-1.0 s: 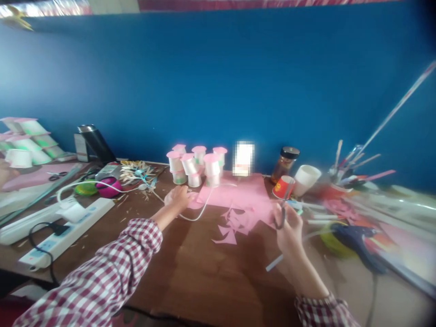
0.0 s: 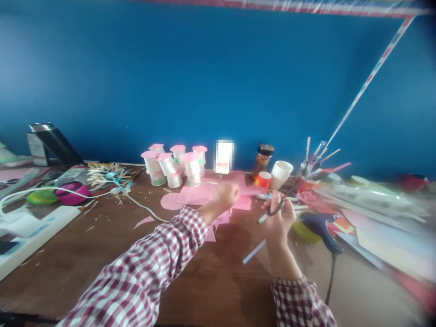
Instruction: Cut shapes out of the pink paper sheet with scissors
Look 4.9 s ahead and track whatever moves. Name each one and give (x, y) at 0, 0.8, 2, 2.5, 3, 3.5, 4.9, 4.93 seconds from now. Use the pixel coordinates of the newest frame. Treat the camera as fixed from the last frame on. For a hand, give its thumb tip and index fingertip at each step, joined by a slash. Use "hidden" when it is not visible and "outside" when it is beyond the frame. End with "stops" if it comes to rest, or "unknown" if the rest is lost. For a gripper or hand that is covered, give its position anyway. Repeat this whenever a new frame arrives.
black-handled scissors: (275, 207) (269, 206) (257, 203) (219, 222) (227, 219) (229, 216) (236, 211) (236, 211)
pink paper sheet: (242, 193) (231, 169) (213, 188) (186, 168) (200, 183) (203, 184) (209, 188) (209, 188)
left hand: (240, 193)/(238, 194) (222, 175)/(218, 176) (218, 197)/(217, 205) (197, 187)/(198, 189) (213, 198)/(215, 202) (216, 201)/(218, 205) (226, 211)/(225, 215) (226, 211)/(226, 215)
right hand: (276, 193)/(272, 196) (266, 193)/(263, 195) (248, 198)/(252, 196) (211, 229)/(210, 225) (218, 216)/(218, 225) (220, 214)/(222, 222) (225, 211)/(231, 220) (225, 211)/(231, 219)

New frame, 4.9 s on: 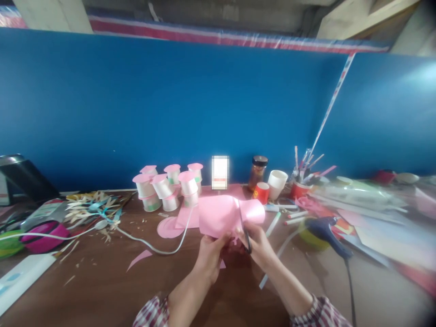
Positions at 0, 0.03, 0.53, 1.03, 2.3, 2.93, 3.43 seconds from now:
black-handled scissors: (244, 229) (244, 229) (244, 228) (250, 225) (247, 229) (240, 232) (232, 242)
pink paper sheet: (226, 214) (226, 214) (225, 215) hidden (217, 218) (211, 216) (202, 213)
right hand: (234, 231)/(240, 239) (234, 231)/(240, 239) (233, 230)/(241, 239) (242, 219)/(244, 229) (233, 232)/(239, 224) (230, 236)/(232, 227) (222, 247)/(223, 246)

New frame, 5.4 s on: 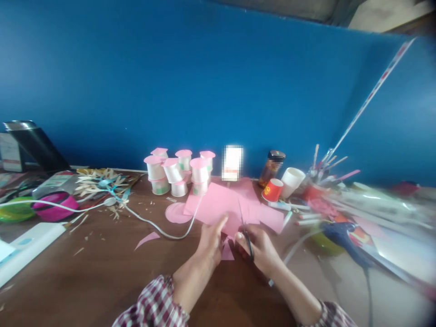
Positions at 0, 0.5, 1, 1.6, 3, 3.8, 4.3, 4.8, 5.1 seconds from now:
right hand: (236, 234)/(240, 242) (235, 235)/(241, 243) (236, 234)/(240, 240) (238, 231)/(246, 242) (239, 231)/(246, 242) (239, 232)/(246, 241) (240, 232)/(250, 242) stops

